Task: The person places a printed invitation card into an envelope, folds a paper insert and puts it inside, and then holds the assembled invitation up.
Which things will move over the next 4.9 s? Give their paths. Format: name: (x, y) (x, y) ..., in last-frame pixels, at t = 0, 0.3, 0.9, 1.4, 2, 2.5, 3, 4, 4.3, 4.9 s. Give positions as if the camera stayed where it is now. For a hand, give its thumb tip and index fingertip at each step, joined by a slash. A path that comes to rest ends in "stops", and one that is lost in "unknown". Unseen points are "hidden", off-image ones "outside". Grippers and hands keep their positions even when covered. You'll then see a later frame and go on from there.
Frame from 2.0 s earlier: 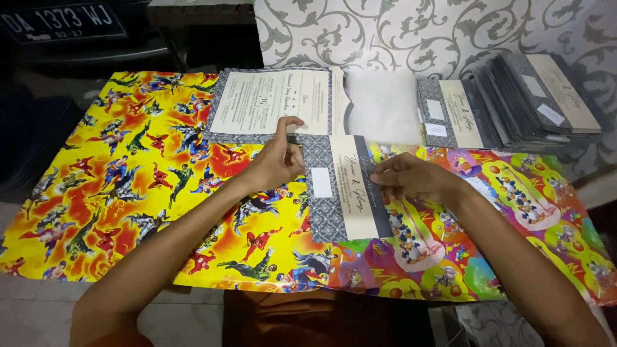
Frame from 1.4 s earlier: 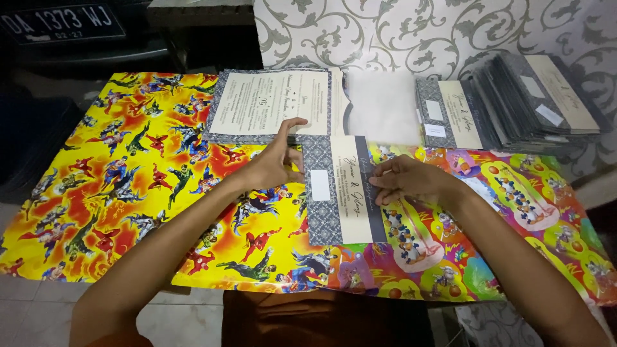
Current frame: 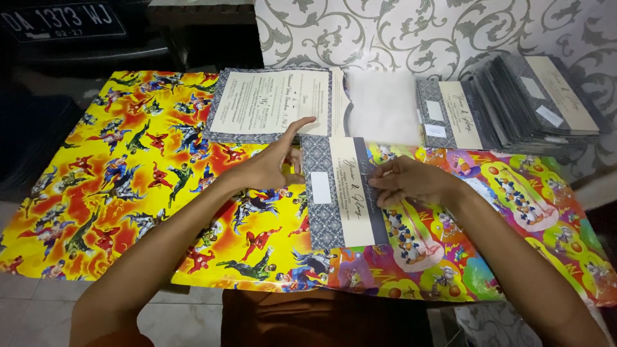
grey and cream invitation in clear sleeve: (343, 191) (345, 189) (344, 192) (344, 191) (342, 189) (343, 186) (345, 183) (342, 175) (341, 171) (338, 150)
left hand: (302, 184)/(313, 121) (304, 193)/(316, 123) (298, 183)/(312, 124) (303, 182)/(298, 150) (304, 180)/(306, 175) (306, 178)/(308, 177) (308, 176)/(306, 175) (314, 171)/(309, 162) (313, 172)/(309, 161) (316, 176)/(315, 160)
right hand: (375, 183)/(371, 185) (377, 183)/(372, 184) (375, 184)/(369, 186) (375, 184)/(372, 185) (373, 183)/(373, 187) (379, 180)/(373, 182) (375, 175)/(372, 178) (353, 218)/(350, 163) (350, 232)/(347, 181) (350, 199)/(362, 173)

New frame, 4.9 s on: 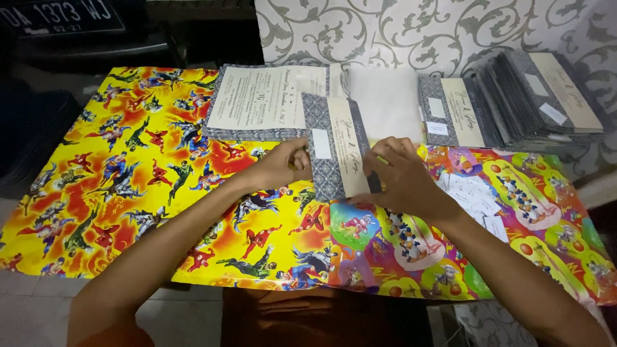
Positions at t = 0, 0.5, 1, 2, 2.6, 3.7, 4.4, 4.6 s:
grey and cream invitation in clear sleeve: (339, 147) (334, 131) (335, 129) (334, 125) (329, 120) (327, 119) (326, 126) (326, 126)
left hand: (318, 174)/(316, 157) (321, 179)/(315, 169) (318, 177)/(315, 155) (322, 174)/(313, 141) (316, 162)/(307, 138) (313, 160)/(310, 142) (326, 175)/(325, 158) (327, 173)/(325, 159)
right hand: (352, 197)/(364, 171) (352, 181)/(370, 168) (354, 179)/(358, 171) (362, 172)/(362, 162) (363, 156)/(381, 136) (373, 158)/(369, 152) (363, 166)/(360, 163) (362, 168)/(361, 165)

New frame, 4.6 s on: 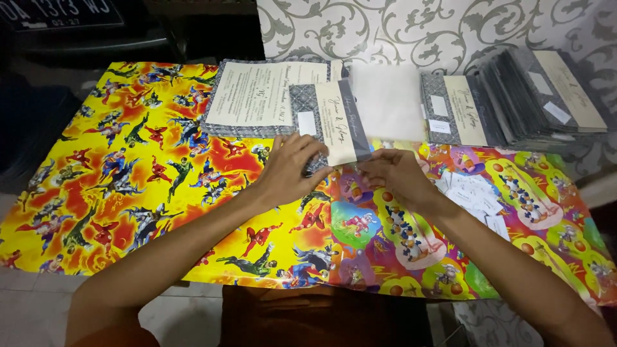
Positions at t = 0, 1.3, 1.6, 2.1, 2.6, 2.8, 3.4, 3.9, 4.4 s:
grey and cream invitation in clear sleeve: (328, 123) (331, 122) (333, 121) (336, 120) (339, 116) (339, 119) (337, 119) (345, 124) (348, 126)
left hand: (328, 171)/(326, 157) (327, 168)/(328, 158) (325, 164)/(325, 159) (335, 179)/(330, 162) (322, 168)/(327, 160) (322, 163)/(325, 159) (323, 168)/(325, 160) (328, 171)/(328, 171) (327, 169)/(330, 168)
right hand: (364, 167)/(363, 163) (359, 173)/(359, 165) (357, 176)/(357, 165) (363, 171)/(369, 147) (378, 143)/(386, 140) (363, 165)/(381, 134) (366, 169)/(359, 163) (368, 169)/(365, 168) (370, 180)/(365, 167)

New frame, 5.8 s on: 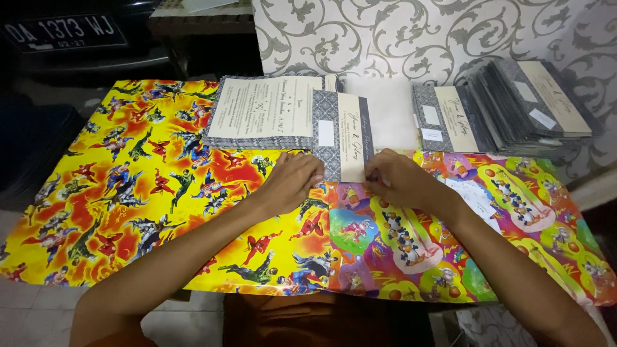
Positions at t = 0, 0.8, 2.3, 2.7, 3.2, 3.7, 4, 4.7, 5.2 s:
grey and cream invitation in clear sleeve: (342, 136) (342, 136) (342, 135) (340, 144) (336, 149) (332, 153) stops
small white name label: hidden hidden hidden hidden hidden (437, 189) (403, 177) (369, 170) (373, 164)
left hand: (321, 177)/(317, 180) (322, 175)/(319, 178) (326, 179)/(333, 170) (329, 185)/(330, 179) (334, 196)/(330, 179) (337, 202)/(329, 181) (339, 204)/(327, 186) (338, 203)/(329, 185) (330, 198)/(330, 181)
right hand: (366, 180)/(362, 178) (368, 180)/(375, 180) (456, 208)/(449, 179) (448, 195)/(443, 181) (447, 200)/(441, 187) (437, 182)/(418, 180) (403, 166)/(400, 170) (374, 188)/(364, 168) (375, 167)/(372, 167)

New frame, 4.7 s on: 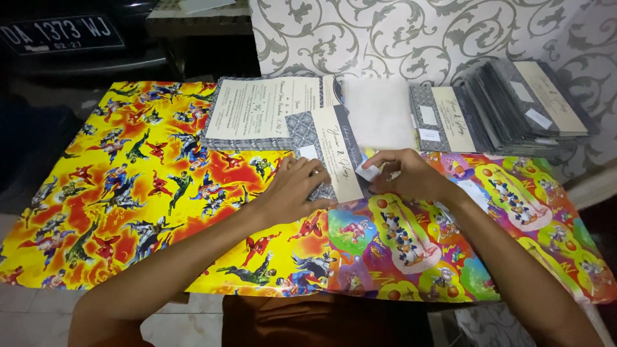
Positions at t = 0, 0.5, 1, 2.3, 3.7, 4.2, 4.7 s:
small white name label: (367, 171) (371, 165) (368, 168) (347, 200) (342, 197) stops
left hand: (337, 203)/(328, 186) (328, 199)/(328, 182) (314, 209)/(328, 182) (328, 193)/(328, 187) (328, 204)/(329, 191) (328, 197)/(328, 190) (333, 203)/(330, 189)
right hand: (373, 189)/(362, 169) (373, 167)/(370, 168) (368, 170)/(364, 169) (351, 203)/(346, 201) (350, 206)/(348, 204) (350, 208)/(346, 205) (350, 204)/(347, 200)

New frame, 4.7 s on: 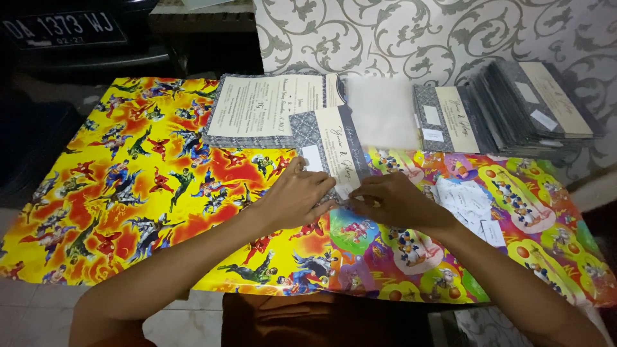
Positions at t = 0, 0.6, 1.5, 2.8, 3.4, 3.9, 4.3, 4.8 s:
small white name label: (343, 192) (343, 191) (346, 190) (347, 185) (344, 177) (342, 170) (342, 168) (345, 165)
right hand: (352, 203)/(349, 199) (344, 215)/(344, 203) (350, 218)/(353, 209) (345, 222)/(349, 199) (346, 217)/(350, 195) (348, 216)/(350, 193) (354, 215)/(352, 203) (359, 192)/(357, 189)

